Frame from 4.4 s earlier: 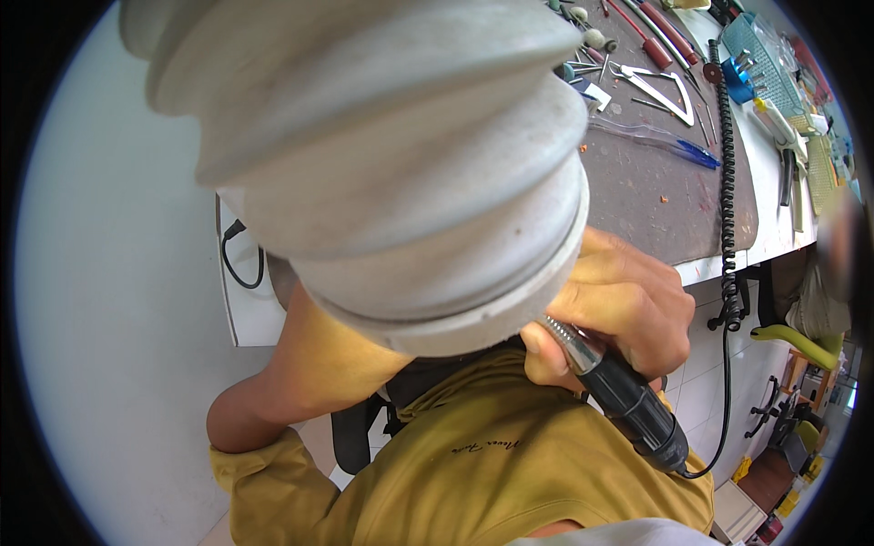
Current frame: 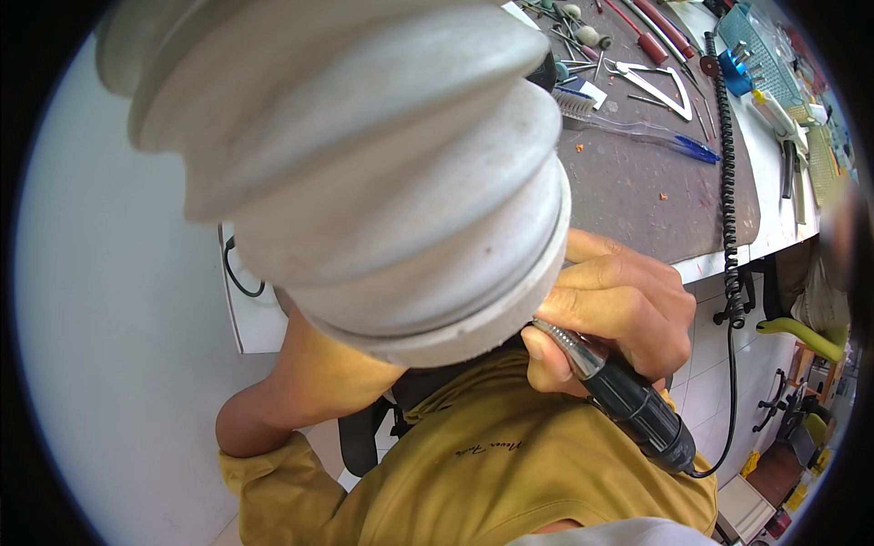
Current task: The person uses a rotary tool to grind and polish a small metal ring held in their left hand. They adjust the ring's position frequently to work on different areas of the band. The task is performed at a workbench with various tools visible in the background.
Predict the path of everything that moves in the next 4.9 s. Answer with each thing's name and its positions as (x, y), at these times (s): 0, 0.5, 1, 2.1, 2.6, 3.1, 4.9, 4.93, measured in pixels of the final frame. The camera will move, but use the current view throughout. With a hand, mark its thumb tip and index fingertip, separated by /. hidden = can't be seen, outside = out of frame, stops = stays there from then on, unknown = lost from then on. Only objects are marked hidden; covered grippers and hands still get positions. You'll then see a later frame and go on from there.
right hand: (514, 310)/(532, 286) (509, 316)/(531, 279) (512, 317)/(542, 286) (508, 323)/(545, 298) (501, 315)/(532, 303) (503, 320)/(527, 307) (497, 314)/(515, 295) (498, 314)/(517, 295)

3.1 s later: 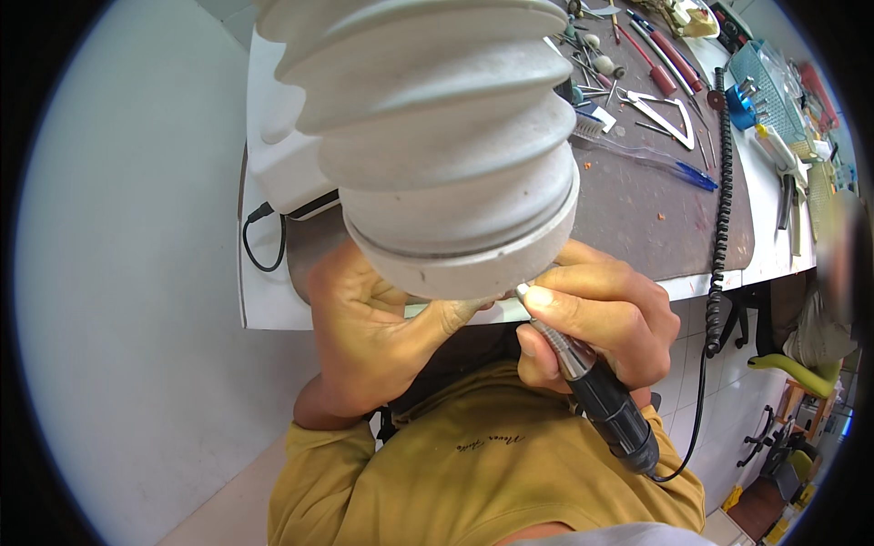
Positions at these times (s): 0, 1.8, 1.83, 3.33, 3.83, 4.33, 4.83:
left hand: (486, 285)/(471, 243) (472, 284)/(454, 261) (470, 283)/(453, 264) (471, 294)/(450, 259) (472, 292)/(453, 259) (468, 293)/(457, 263) (465, 299)/(447, 261)
right hand: (503, 315)/(528, 299) (498, 309)/(518, 287) (499, 309)/(520, 287) (496, 314)/(519, 289) (497, 314)/(517, 285) stops

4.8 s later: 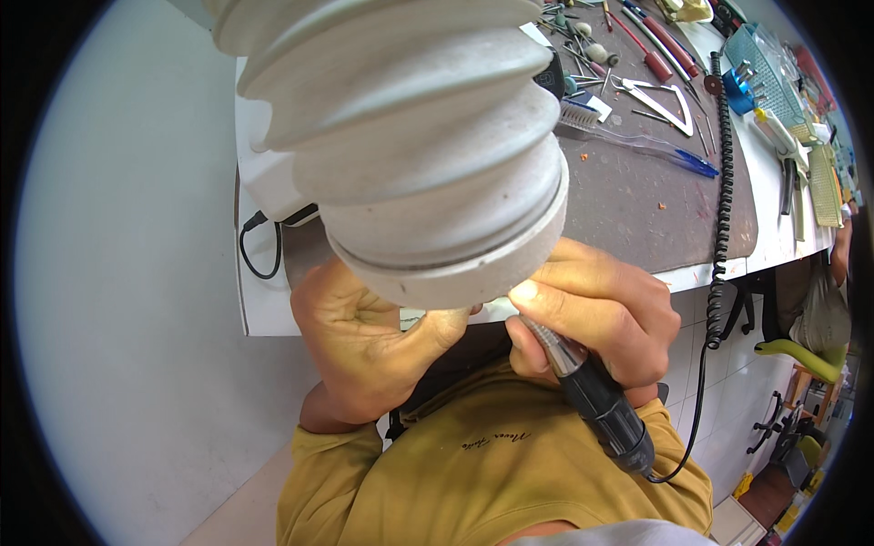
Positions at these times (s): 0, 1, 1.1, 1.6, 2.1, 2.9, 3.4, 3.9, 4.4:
black rotary tool handpiece: (595, 396) (630, 355) (628, 350) (629, 397) (597, 394) (592, 393) stops
left hand: (463, 298)/(444, 262) (463, 277)/(449, 244) (464, 278)/(445, 253) (448, 277)/(419, 285) (442, 290)/(408, 315) (444, 289)/(417, 306) (437, 289)/(410, 321) (437, 285)/(421, 304) (436, 290)/(419, 301)
right hand: (489, 323)/(509, 287) (509, 263)/(525, 231) (509, 259)/(523, 228) (513, 338)/(551, 268) (484, 316)/(518, 284) (480, 319)/(510, 286) stops

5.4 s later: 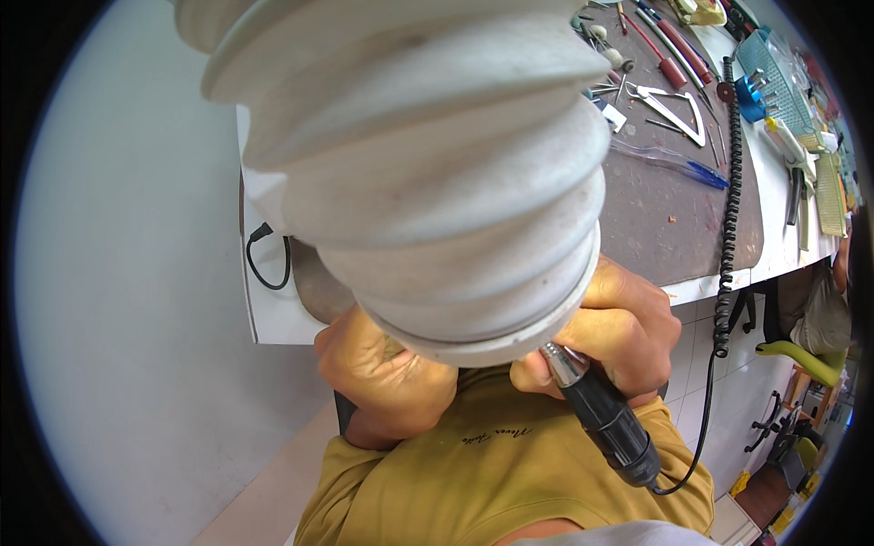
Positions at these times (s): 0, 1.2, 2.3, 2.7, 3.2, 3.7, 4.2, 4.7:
left hand: (441, 285)/(422, 292) (436, 291)/(412, 312) (445, 292)/(407, 312) (438, 292)/(415, 305) (429, 293)/(413, 315) (439, 296)/(419, 305) stops
right hand: (498, 336)/(525, 309) (490, 343)/(514, 315) (493, 337)/(516, 315) (500, 337)/(524, 311) (494, 337)/(518, 314) (484, 348)/(528, 316) (493, 345)/(516, 314) (492, 342)/(516, 311)

